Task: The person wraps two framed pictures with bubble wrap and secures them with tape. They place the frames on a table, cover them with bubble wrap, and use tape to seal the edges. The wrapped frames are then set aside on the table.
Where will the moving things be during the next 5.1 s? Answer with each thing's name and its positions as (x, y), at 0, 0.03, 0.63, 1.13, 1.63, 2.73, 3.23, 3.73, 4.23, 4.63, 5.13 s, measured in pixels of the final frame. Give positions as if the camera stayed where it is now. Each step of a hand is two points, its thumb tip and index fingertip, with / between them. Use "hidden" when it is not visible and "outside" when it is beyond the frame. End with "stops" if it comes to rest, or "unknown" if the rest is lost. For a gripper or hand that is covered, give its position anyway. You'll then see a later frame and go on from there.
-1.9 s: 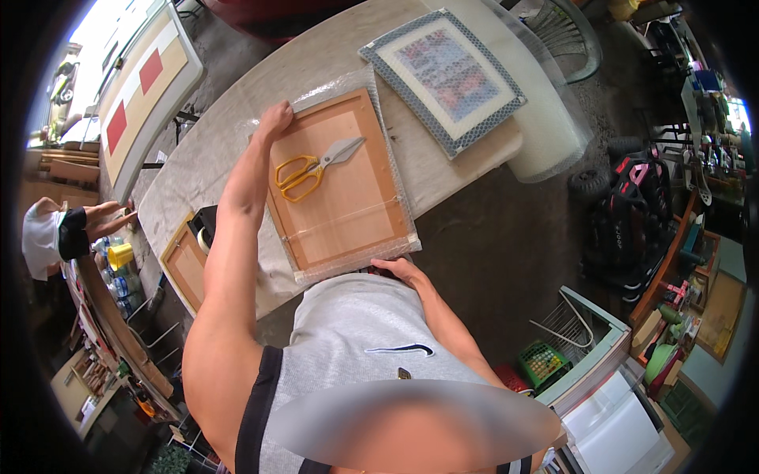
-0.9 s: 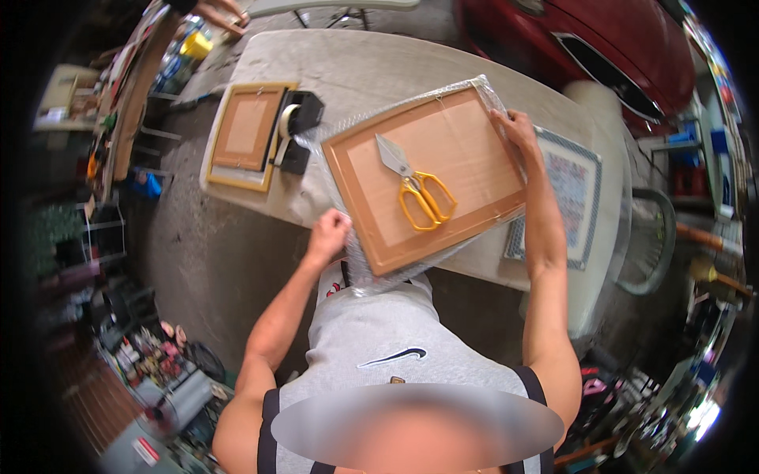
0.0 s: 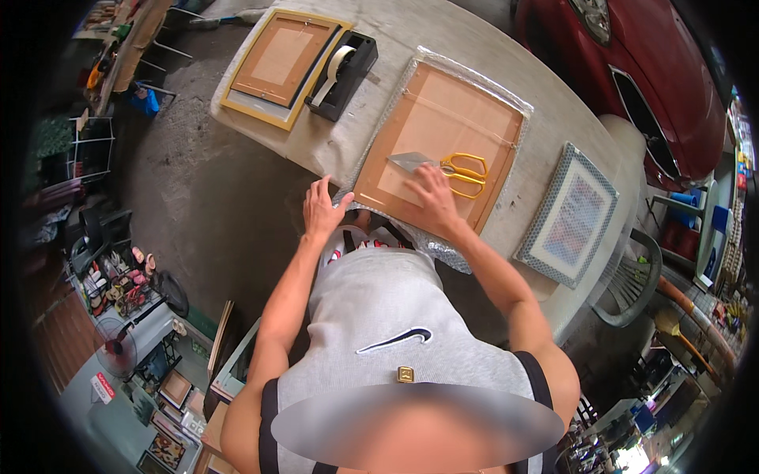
small piece of tape: hidden hidden hidden hidden hidden hidden hidden hidden (329, 92) (345, 121) (372, 196)
left hand: (354, 196)/(339, 184) (347, 192)/(332, 178) (357, 208)/(359, 207) (353, 211)/(357, 203) (358, 204)/(357, 211) (363, 180)/(357, 176) (372, 191)/(367, 197) (377, 191)/(371, 197) stops
right hand: (407, 201)/(407, 180) (400, 209)/(399, 188) (371, 202)/(366, 189) (361, 195)/(365, 190) (364, 195)/(366, 188) (367, 181)/(369, 178) (377, 199)/(376, 196) (338, 115)/(344, 112) (325, 89)/(330, 90) (346, 131)/(348, 127) (383, 199)/(381, 195)

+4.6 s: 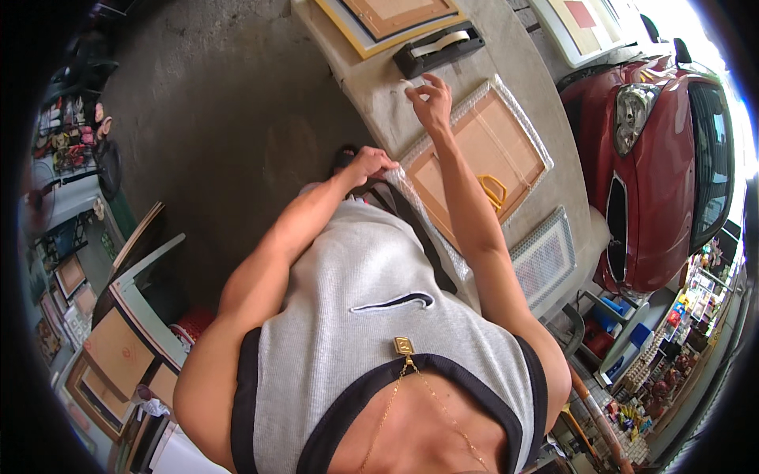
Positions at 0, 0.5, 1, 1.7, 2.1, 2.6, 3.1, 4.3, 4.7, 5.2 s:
small piece of tape: (412, 89) (391, 165) (389, 166) (389, 159) (389, 165) (388, 171) hidden hidden hidden hidden
left hand: (397, 165)/(390, 166) (390, 163)/(388, 163) (390, 159)/(389, 157) (386, 152)/(381, 157) (386, 167)/(392, 173) (394, 171)/(382, 179) (400, 141)/(380, 136) (439, 236)/(467, 241) (438, 238)/(452, 239) (446, 244)/(450, 235)
right hand: (406, 97)/(409, 95) (400, 173)/(399, 168) (397, 170)/(397, 163) (395, 168)/(397, 155) (394, 171)/(393, 149) (413, 175)/(428, 165) (462, 240)/(459, 249) (439, 234)/(442, 234) (435, 243)/(441, 249) (425, 244)/(435, 258)

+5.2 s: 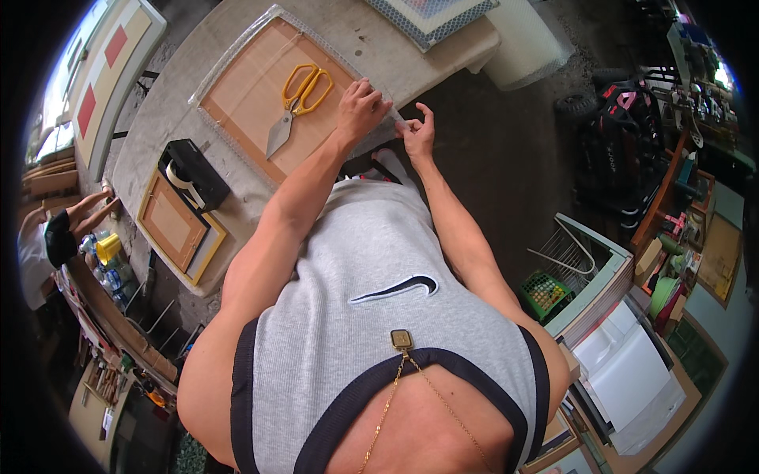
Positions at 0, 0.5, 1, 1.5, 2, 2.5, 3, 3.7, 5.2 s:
bubble-wrapped frame with red and blue picture: (285, 102) (284, 102) (287, 99) (284, 98) (284, 99) (275, 113) (260, 116) (265, 121) (280, 122)
small piece of tape: hidden hidden hidden hidden hidden hidden (207, 188) (243, 184) (385, 151)
left hand: (389, 104)/(378, 101) (385, 108)/(378, 101) (381, 111)/(377, 100) (376, 103)/(375, 95) (375, 99)/(376, 93) (376, 129)/(375, 126) (383, 129)/(378, 126) (382, 124)/(378, 124) (377, 147)/(378, 136)
right hand: (396, 123)/(413, 106) (391, 128)/(403, 110) (393, 123)/(387, 116) (383, 98)/(378, 94) (381, 93)/(384, 78) (383, 107)/(384, 92) (202, 193)/(211, 192) (245, 186)/(245, 180) (380, 138)/(369, 138)

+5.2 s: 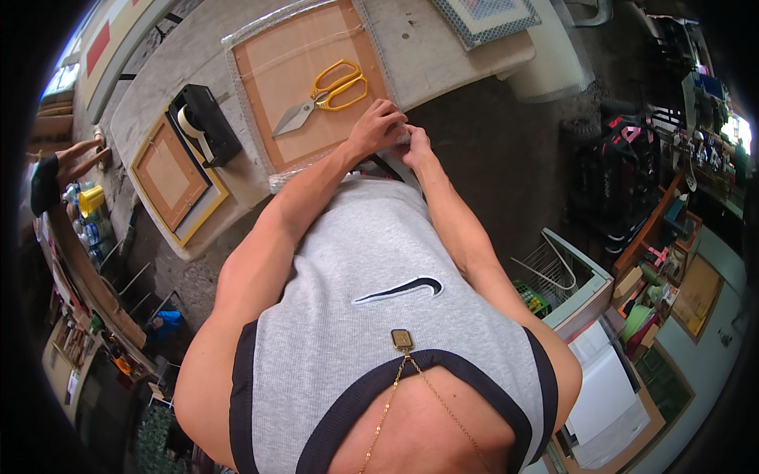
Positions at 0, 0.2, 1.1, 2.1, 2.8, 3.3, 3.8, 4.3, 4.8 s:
bubble-wrapped frame with red and blue picture: (311, 87) (313, 86) (321, 75) (327, 69) (328, 65) (328, 65) (318, 73) (327, 55) outside
bubble-wrapped frame with lettered poster: (486, 9) (486, 9) (486, 9) (486, 9) (486, 9) outside outside outside outside
yellow-handled scissors: (313, 102) (313, 102) (319, 91) (252, 140) (236, 121) (242, 120) stops
left hand: (402, 131)/(405, 120) (400, 131)/(404, 121) (317, 114)/(303, 102) (264, 153)/(260, 155) (256, 130)/(238, 135) (317, 83)/(302, 91) (266, 46)/(279, 59) (267, 23)/(280, 41) (254, 14)/(298, 5)
right hand: (402, 124)/(391, 121) (397, 129)/(383, 130) (398, 112)/(395, 120) (422, 101)/(422, 112) (484, 89)/(480, 94) outside outside outside outside

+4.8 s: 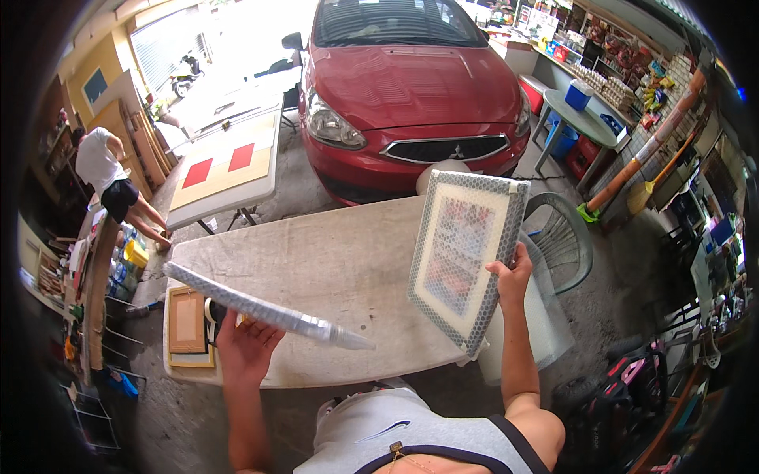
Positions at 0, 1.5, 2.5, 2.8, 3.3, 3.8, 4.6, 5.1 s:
bubble-wrapped frame with red and blue picture: (267, 309) (243, 355) (251, 356) (251, 350) (255, 349) (257, 350) (258, 349) hidden
bubble-wrapped frame with lettered poster: (464, 256) (441, 326) (440, 320) (439, 316) (438, 317) (437, 314) (442, 310) (443, 312)
left hand: (224, 307)/(252, 306) (233, 337)/(258, 338) (226, 345)/(252, 331) (226, 344)/(252, 333) (223, 346)/(248, 332) (220, 350)/(246, 335) (208, 360)/(233, 340) unknown
right hand: (491, 265)/(501, 244) (478, 357)/(512, 350) (477, 332)/(462, 313) (477, 332)/(460, 311) (471, 332)/(450, 308) (475, 332)/(447, 316) (460, 334)/(436, 316) (464, 334)/(437, 316)

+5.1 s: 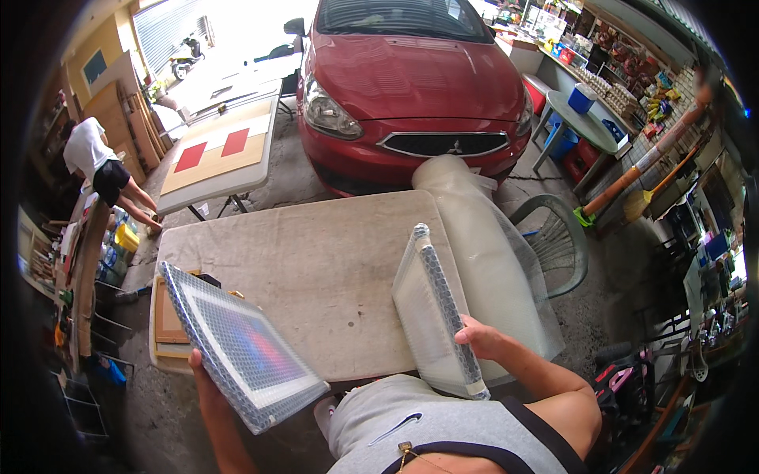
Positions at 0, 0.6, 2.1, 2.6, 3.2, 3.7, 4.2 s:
bubble-wrapped frame with red and blue picture: hidden hidden (234, 414) outside outside (283, 472) (286, 467)
bubble-wrapped frame with lettered poster: (435, 314) (439, 314) (452, 345) (442, 423) (413, 432) (407, 435) (371, 444)
right hand: (456, 339)/(429, 317) (459, 334)/(434, 310) (461, 364)/(446, 325) (455, 449)/(438, 408) (422, 450)/(412, 423) (405, 440)/(402, 419) (372, 462)/(354, 441)

